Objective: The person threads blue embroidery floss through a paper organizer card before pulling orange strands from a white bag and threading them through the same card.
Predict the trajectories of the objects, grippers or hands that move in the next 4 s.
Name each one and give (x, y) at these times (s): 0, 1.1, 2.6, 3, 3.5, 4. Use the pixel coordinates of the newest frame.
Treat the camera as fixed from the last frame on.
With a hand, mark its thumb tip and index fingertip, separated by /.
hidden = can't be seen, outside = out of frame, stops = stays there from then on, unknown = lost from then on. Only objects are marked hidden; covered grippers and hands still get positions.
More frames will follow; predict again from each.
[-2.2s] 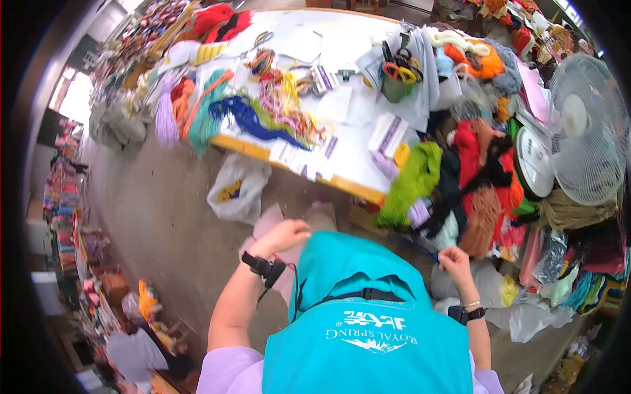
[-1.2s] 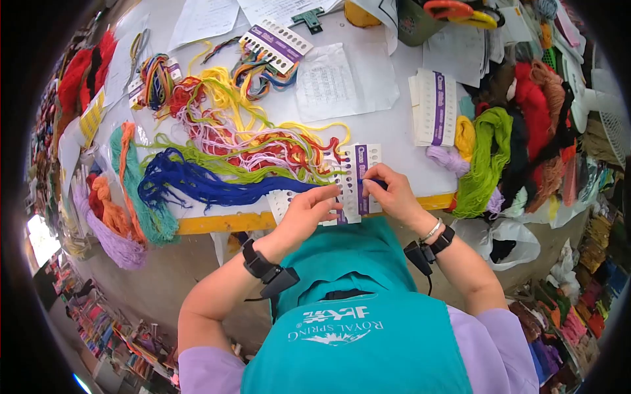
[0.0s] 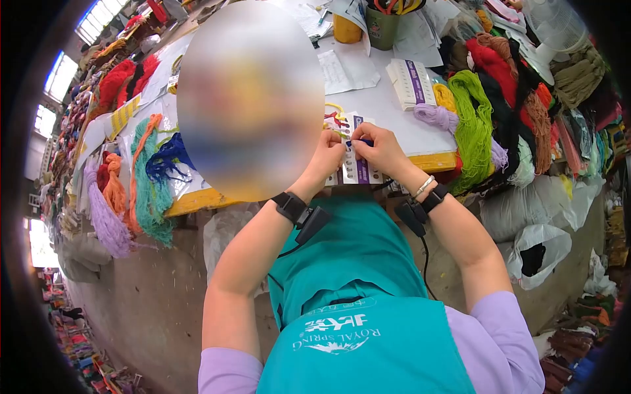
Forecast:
blue floss strands: (359, 143) (341, 140) (289, 131) (238, 154) (237, 153) (223, 149)
left hand: (343, 147)/(345, 143) (333, 147)/(335, 153) (242, 125)/(235, 140) (289, 159)/(283, 149) (298, 155)/(292, 146) (274, 145)/(271, 139)
right hand: (355, 142)/(355, 142) (350, 148)/(352, 145) (338, 136)/(349, 140) (349, 154)/(349, 147) (351, 148)/(352, 146) (342, 153)/(348, 144)

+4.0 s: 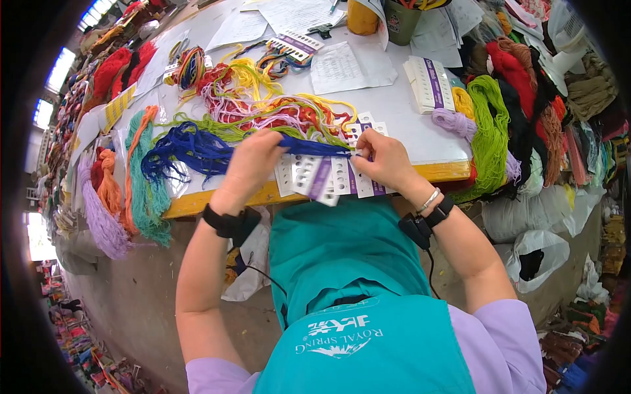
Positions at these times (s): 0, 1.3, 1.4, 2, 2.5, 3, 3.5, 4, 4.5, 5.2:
blue floss strands: (227, 156) (244, 154) (246, 153) (237, 147) (234, 152) (234, 152) (234, 152) (246, 140) (251, 134) (243, 143)
white and purple organizer card: (371, 160) (367, 153) (367, 154) (367, 154) (370, 151) (378, 140) (379, 132) (390, 99) (392, 95) (389, 123)
white and purple organizer card: (350, 177) (350, 177) (350, 177) (350, 177) (350, 177) (352, 164) (349, 164) (358, 144) (358, 144) (369, 150)
white and purple organizer card: (319, 178) (304, 182) (303, 181) (298, 175) (303, 177) (324, 170) (322, 169) (332, 158) (336, 155) (341, 166)
left hand: (284, 148)/(279, 142) (310, 163)/(306, 161) (306, 165)/(305, 163) (278, 162)/(267, 160) (287, 182)/(278, 170) (333, 172)/(329, 162) (331, 169)/(333, 163) (339, 163)/(340, 160) (340, 164)/(343, 162) (347, 156)/(344, 143)
right hand: (357, 160)/(364, 150) (354, 166)/(362, 150) (355, 167)/(362, 151) (355, 165)/(361, 150) (362, 202)/(357, 160) (376, 174)/(374, 149) (382, 172)/(369, 151) (392, 128)/(384, 108) (410, 110)/(399, 90) (385, 155)/(380, 141)

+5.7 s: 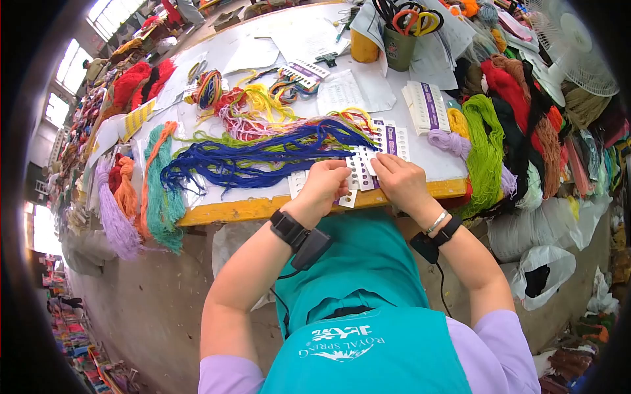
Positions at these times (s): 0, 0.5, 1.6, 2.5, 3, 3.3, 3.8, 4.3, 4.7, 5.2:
white and purple organizer card: (370, 167) (356, 180) hidden hidden hidden hidden (358, 169) stops
white and purple organizer card: (343, 185) (330, 191) (329, 181) stops
long knotted orange floss skein: (149, 163) (149, 163) (149, 163) (163, 146) (151, 158) (169, 157) (171, 181) stops
left hand: (352, 168)/(351, 166) (348, 180)/(343, 179) (320, 192)/(317, 161) (158, 145)/(156, 145) (138, 158)/(141, 157) (143, 158)/(138, 152) (290, 285)/(295, 282) (283, 263)/(286, 266) (268, 256)/(271, 261) (214, 243)/(220, 250)
right hand: (383, 173)/(378, 160) (370, 188)/(367, 177) (335, 184)/(328, 149) (337, 176)/(336, 147) (339, 176)/(335, 147) (336, 191)/(324, 174) (414, 266)/(412, 266) (397, 243)/(395, 246) (399, 236)/(397, 240) (401, 243)/(399, 244)

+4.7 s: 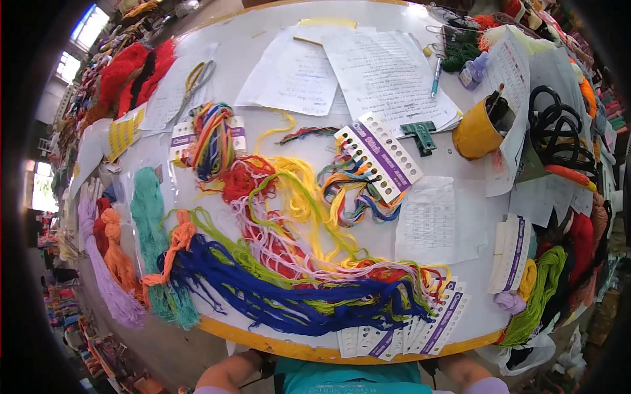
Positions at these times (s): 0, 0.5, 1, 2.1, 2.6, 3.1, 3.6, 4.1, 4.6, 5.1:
long knotted orange floss skein: (173, 251) (173, 251) (181, 226) (177, 295) (166, 298) (158, 301) (155, 325) stops
white plastic bag: (244, 341) (244, 341) (244, 341) (244, 341) (244, 341) (244, 341) (244, 341) (252, 314) (255, 314) (247, 324)
left hand: (287, 334)/(290, 333) (244, 367)/(250, 369) (166, 248)/(162, 242) (142, 328)/(149, 323) (127, 335)/(133, 331) (133, 324)/(131, 310) (232, 332)/(230, 325) (243, 323)/(246, 323) (245, 325)/(248, 325) (247, 343)/(249, 344)
right hand: (422, 337)/(419, 335) (422, 344)/(419, 340) (419, 362)/(417, 357) (233, 371)/(222, 359) (179, 319)/(173, 308) (172, 331)/(170, 319) (209, 335)/(210, 329) stops

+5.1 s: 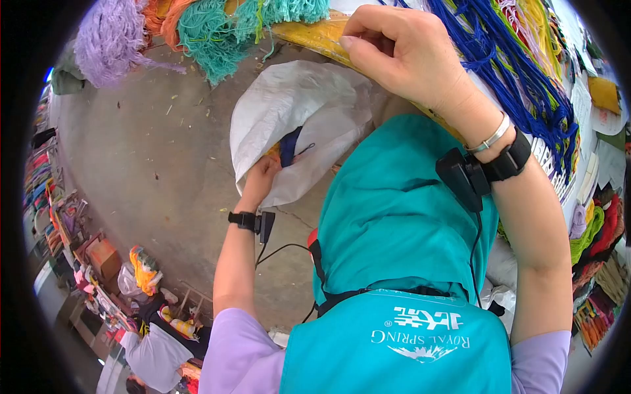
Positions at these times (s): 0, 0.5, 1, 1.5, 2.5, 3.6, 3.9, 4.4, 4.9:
thin orange floss strand: (273, 161) (225, 171) (154, 130) outside outside outside hidden hidden (85, 62)
left hand: (276, 163)/(277, 167) (200, 178)/(200, 174) (69, 268)/(67, 283) unknown
right hand: (356, 41)/(365, 41) (354, 43)/(356, 38) (287, 295)/(240, 266) unknown

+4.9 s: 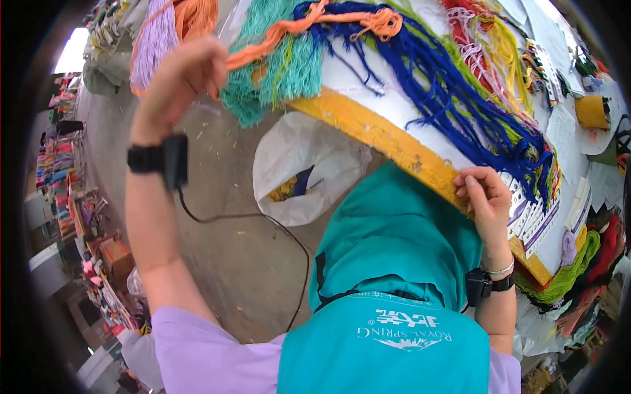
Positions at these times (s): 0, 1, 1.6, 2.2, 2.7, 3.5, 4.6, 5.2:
white plastic bag: (306, 167) (309, 161) (304, 173) (314, 171) (307, 169) (302, 173) (291, 183) (304, 174)
small orange floss bunch: hidden hidden hidden (308, 195) (308, 195) (308, 192) (256, 186) hidden
left hand: (207, 50)/(227, 56) (290, 149)/(290, 143) (289, 209)/(286, 203) (340, 211)/(344, 204) (295, 191)/(293, 185) (308, 209)/(309, 204) (239, 174)/(248, 170) (297, 199)/(302, 191)
right hand: (469, 178)/(463, 174) (468, 176)/(462, 172) (467, 177)/(462, 171) (465, 178)/(460, 170) (367, 220)/(366, 215) (380, 226)/(379, 220) unknown

